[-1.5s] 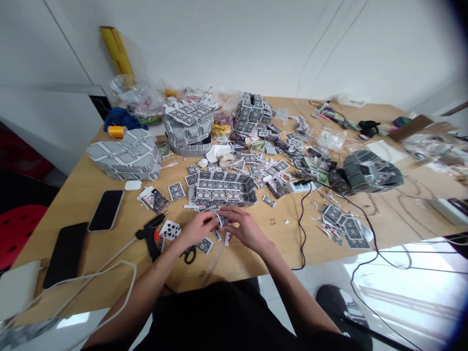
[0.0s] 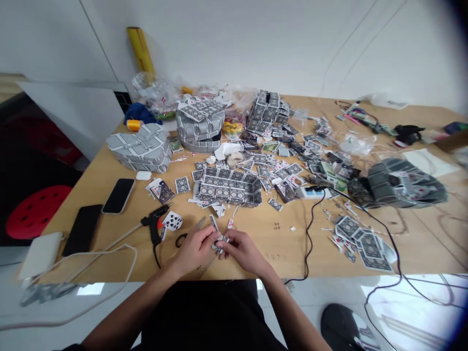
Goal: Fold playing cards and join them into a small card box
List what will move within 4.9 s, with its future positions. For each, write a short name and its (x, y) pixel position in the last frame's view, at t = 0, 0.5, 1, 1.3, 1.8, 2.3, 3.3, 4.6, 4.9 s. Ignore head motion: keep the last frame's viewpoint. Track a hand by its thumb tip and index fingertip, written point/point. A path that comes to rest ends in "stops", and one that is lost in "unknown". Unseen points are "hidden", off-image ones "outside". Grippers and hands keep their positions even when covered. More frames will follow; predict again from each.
folded black-patterned playing card: (220, 243) (211, 262) (216, 268) (219, 267) (216, 253) (228, 232) (241, 214) stops
left hand: (218, 234)/(210, 247) (210, 252)/(198, 274) (216, 259)/(203, 282) (218, 263)/(207, 289) (215, 255)/(212, 279) (217, 243)/(213, 254) (185, 193)/(183, 178) (201, 239)/(195, 246) (201, 239)/(201, 238)
right hand: (215, 244)/(220, 249) (210, 272)/(211, 276) (205, 282)/(205, 309) (215, 279)/(210, 294) (217, 243)/(220, 266) (234, 224)/(231, 241) (221, 243)/(217, 238) (210, 241)/(210, 228) (211, 237)/(214, 240)

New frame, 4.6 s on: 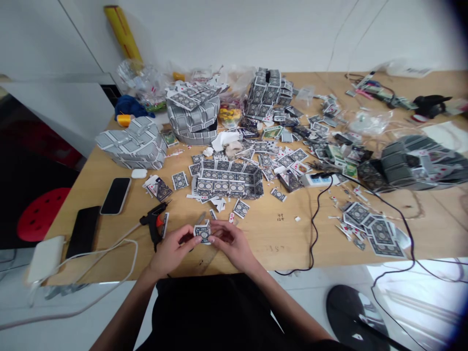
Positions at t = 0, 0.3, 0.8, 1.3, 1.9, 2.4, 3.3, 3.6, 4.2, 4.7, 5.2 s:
folded black-patterned playing card: (241, 209) (241, 209) (241, 209) (240, 208) (228, 220) (220, 220) (221, 225) (219, 219) (216, 221) (215, 224) (218, 228)
black-patterned playing card: (203, 233) (208, 230) (202, 223) (197, 216) (196, 232) (198, 232) (205, 231) (211, 235) (214, 242) (211, 242) (210, 240)
left hand: (200, 236)/(195, 243) (201, 236)/(201, 234) (207, 209)/(217, 202) (195, 214)/(194, 218) (196, 225)/(196, 227) (202, 226)/(199, 231) (211, 228)/(210, 233) (218, 232)/(214, 239) (222, 239)/(217, 245) (220, 237)/(218, 239) (215, 236)/(209, 243)
right hand: (208, 238)/(209, 224) (210, 234)/(214, 235) (231, 225)/(230, 215) (240, 215)/(238, 209) (226, 227)/(224, 210) (222, 221)/(222, 212) (223, 227)/(221, 218) (221, 228)/(223, 213) (223, 222)/(220, 216) (221, 226)/(219, 220) (219, 237)/(216, 215)

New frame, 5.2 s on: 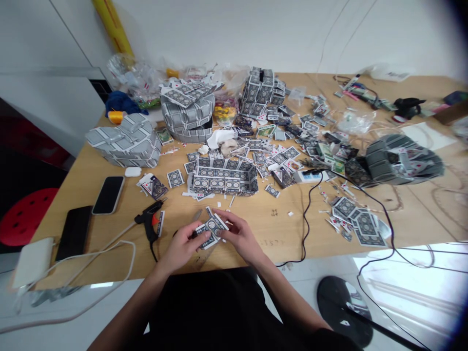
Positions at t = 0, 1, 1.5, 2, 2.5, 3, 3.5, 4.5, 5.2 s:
folded black-patterned playing card: (215, 224) (218, 232) (216, 245) (216, 247) (216, 244) (209, 241) (210, 243) (214, 250) (214, 239)
left hand: (212, 232)/(207, 240) (218, 238)/(213, 243) (211, 256)/(212, 250) (213, 257)/(213, 253) (213, 254)/(210, 252) (201, 242)/(199, 244) (202, 244)/(200, 245) (208, 250)/(203, 243) (208, 244)/(202, 241)
right hand: (216, 233)/(213, 212) (217, 224)/(214, 227) (213, 229)/(212, 232) (211, 232)/(209, 236) (211, 227)/(209, 234) (220, 240)/(204, 231) (220, 242)/(205, 232) (219, 254)/(219, 250) (224, 232)/(214, 226)

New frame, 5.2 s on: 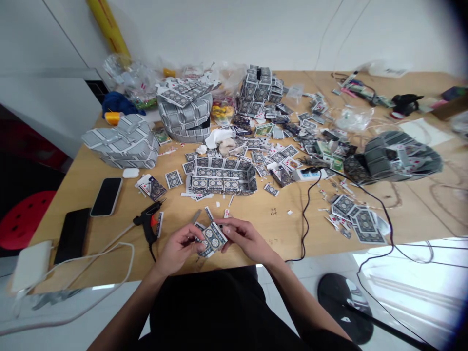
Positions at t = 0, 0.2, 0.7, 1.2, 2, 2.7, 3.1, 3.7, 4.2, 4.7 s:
folded black-patterned playing card: (213, 239) (213, 233) (209, 236) (207, 238) (209, 234) (211, 232) (215, 234) (253, 181) (250, 182) (247, 184)
left hand: (207, 244)/(201, 241) (210, 242)/(204, 239) (207, 247)/(205, 236) (206, 248)/(202, 241) (204, 241)/(204, 234) (206, 242)/(205, 241) (212, 242)/(210, 239) (194, 230)/(196, 229) stops
right hand: (223, 232)/(213, 226) (210, 243)/(208, 220) (201, 267)/(204, 221) (201, 260)/(202, 224) (207, 247)/(202, 221) (208, 247)/(205, 231) (213, 250)/(215, 239) (255, 186)/(250, 177) (254, 185)/(248, 177) (250, 189)/(245, 188)

